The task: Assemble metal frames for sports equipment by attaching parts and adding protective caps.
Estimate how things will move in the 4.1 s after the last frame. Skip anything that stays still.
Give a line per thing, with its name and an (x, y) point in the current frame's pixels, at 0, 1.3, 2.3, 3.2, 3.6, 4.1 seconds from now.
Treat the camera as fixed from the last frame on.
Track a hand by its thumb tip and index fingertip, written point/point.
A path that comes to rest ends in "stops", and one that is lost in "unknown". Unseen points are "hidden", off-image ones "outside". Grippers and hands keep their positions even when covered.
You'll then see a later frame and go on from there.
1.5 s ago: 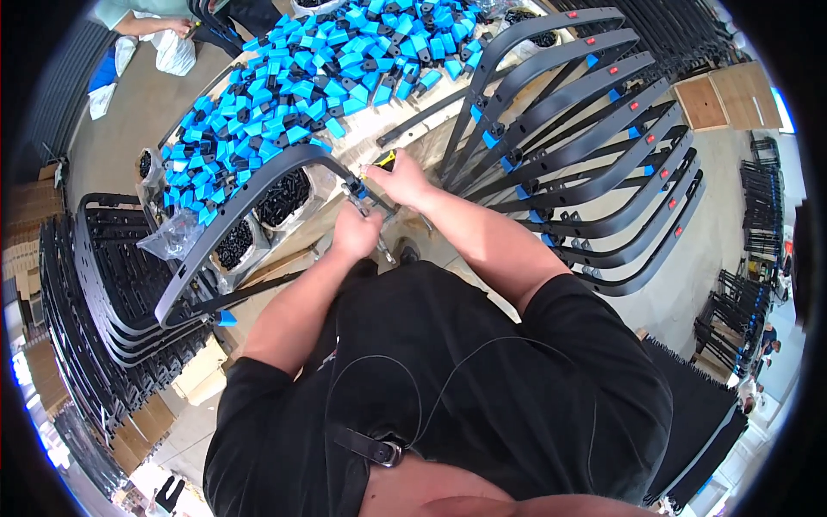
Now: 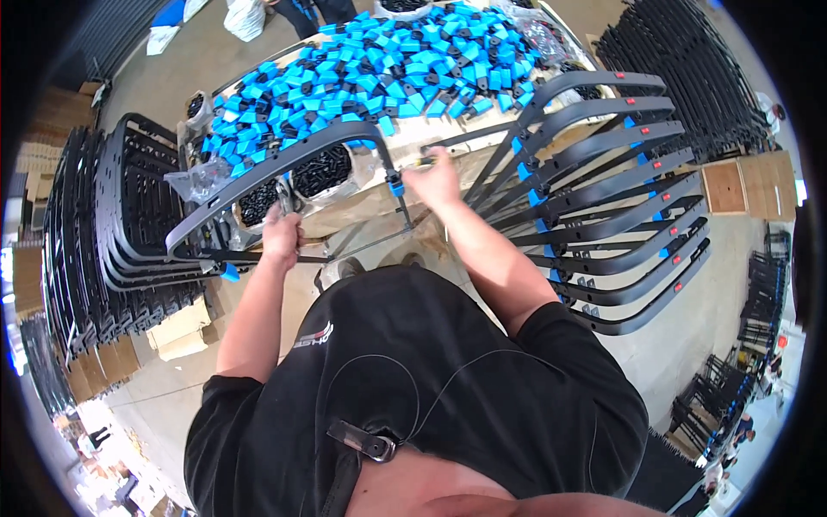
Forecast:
dark gray U-shaped metal frame with blue hinges: (265, 172) (288, 179) (285, 197) (305, 208) (297, 193) (303, 179)
silver ratchet wrench: (284, 200) (259, 211) stops
yellow and black T-handle hex key: (428, 159) (266, 185) (266, 185) (266, 185) (266, 185) (283, 204)
left hand: (297, 217)/(289, 205) (241, 264)/(234, 263) (233, 263)/(234, 272) (249, 266)/(243, 259) stops
right hand: (408, 172)/(429, 158) (393, 196)/(413, 191) (385, 191)/(397, 199) (405, 189)/(417, 179) (391, 203)/(418, 193) (294, 225)/(303, 226)

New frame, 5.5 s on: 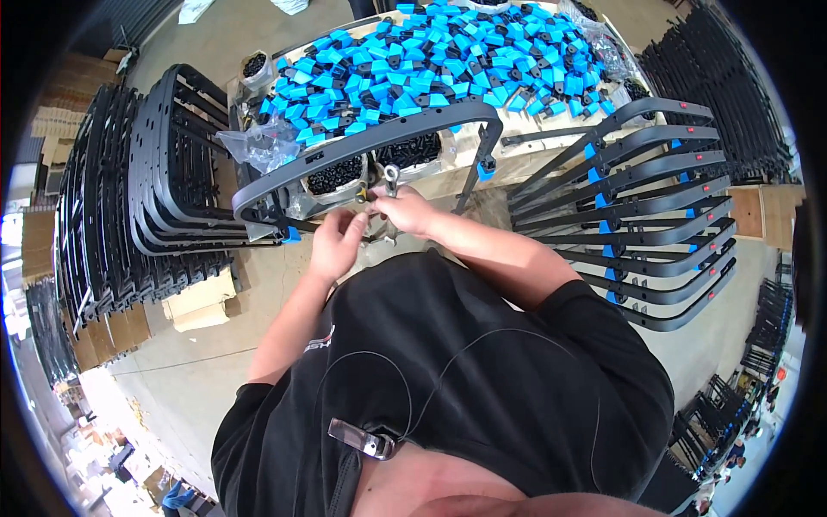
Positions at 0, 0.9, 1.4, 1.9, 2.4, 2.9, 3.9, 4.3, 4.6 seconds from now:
silver ratchet wrench: (392, 186) (349, 257) (379, 270) (380, 275) (369, 276) (328, 249) (302, 233) stops
yellow and black T-handle hex key: (366, 196) (257, 248) (262, 250) (263, 246) (265, 243) (265, 240) (265, 242) (261, 243) (260, 248)
left hand: (364, 222)/(357, 220) (265, 235)/(269, 235) (267, 234)/(271, 241) (265, 231)/(272, 236) (266, 230)/(272, 233) (271, 228)/(270, 226) (268, 233)/(267, 237) (273, 240)/(267, 238) (287, 270)/(285, 274)
right hand: (371, 205)/(364, 206) (355, 265)/(358, 267) (379, 277)/(387, 282) (381, 286)/(390, 289) (368, 285)/(375, 287) (328, 266)/(335, 256) (304, 257)/(316, 247) stops

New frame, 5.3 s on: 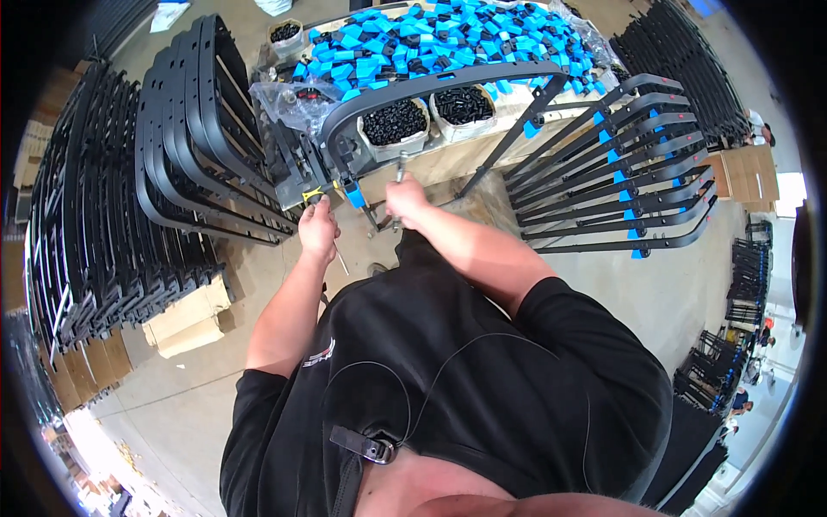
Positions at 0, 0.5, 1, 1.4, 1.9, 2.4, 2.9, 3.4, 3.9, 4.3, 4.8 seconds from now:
dark gray U-shaped metal frame with blue hinges: (437, 81) (437, 81) (437, 81) (437, 81) (434, 89) (435, 93) (446, 86) (455, 87) stops
silver ratchet wrench: (401, 173) (439, 191) (434, 153) (378, 132) stops
yellow and black T-handle hex key: (315, 196) (351, 218) (423, 158) (385, 120) (383, 128) stops
left hand: (326, 198)/(326, 210) (358, 212)/(357, 213) (411, 206)/(409, 211) (362, 232)/(364, 235) (356, 207)/(326, 191) (357, 191)/(347, 184) (354, 196)/(336, 192) (286, 207)/(283, 209) (300, 117)/(295, 109) (311, 109)/(302, 108) (371, 64)/(371, 46)
right hand: (389, 188)/(390, 185) (427, 216)/(430, 215) (431, 172)/(432, 169) (397, 145)/(401, 120) (507, 65)/(514, 58) (491, 58)/(499, 59) outside (400, 26)/(399, 27) (425, 40)/(423, 40) (429, 43)/(429, 45) (415, 45)/(414, 43)

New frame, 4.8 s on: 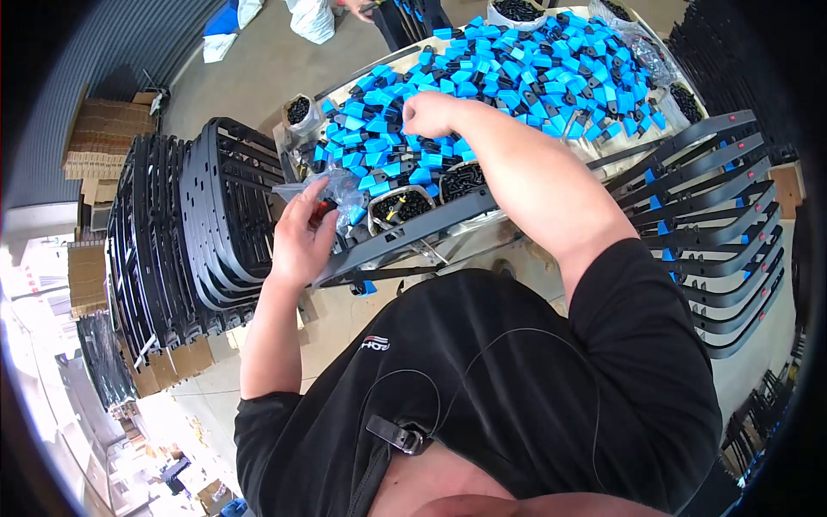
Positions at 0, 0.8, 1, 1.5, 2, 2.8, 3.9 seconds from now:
dark gray U-shaped metal frame with blue hinges: (416, 229) (416, 229) (416, 229) (416, 229) (416, 229) (441, 226) (461, 379)
small red plastic insert: (322, 207) (380, 237) (389, 235) (383, 229) (388, 235) (397, 242) (414, 378)
left hand: (335, 215)/(331, 192) (380, 245)/(379, 226) (390, 244)/(389, 228) (384, 241)/(380, 222) (393, 251)/(378, 219) (413, 256)/(394, 243) (393, 380)/(391, 375)
right hand: (408, 135)/(411, 127) (395, 131)/(398, 124) (398, 129)/(401, 122) (400, 132)/(406, 126) (396, 136)/(400, 128) (401, 148)/(407, 141) (470, 325)/(475, 317)

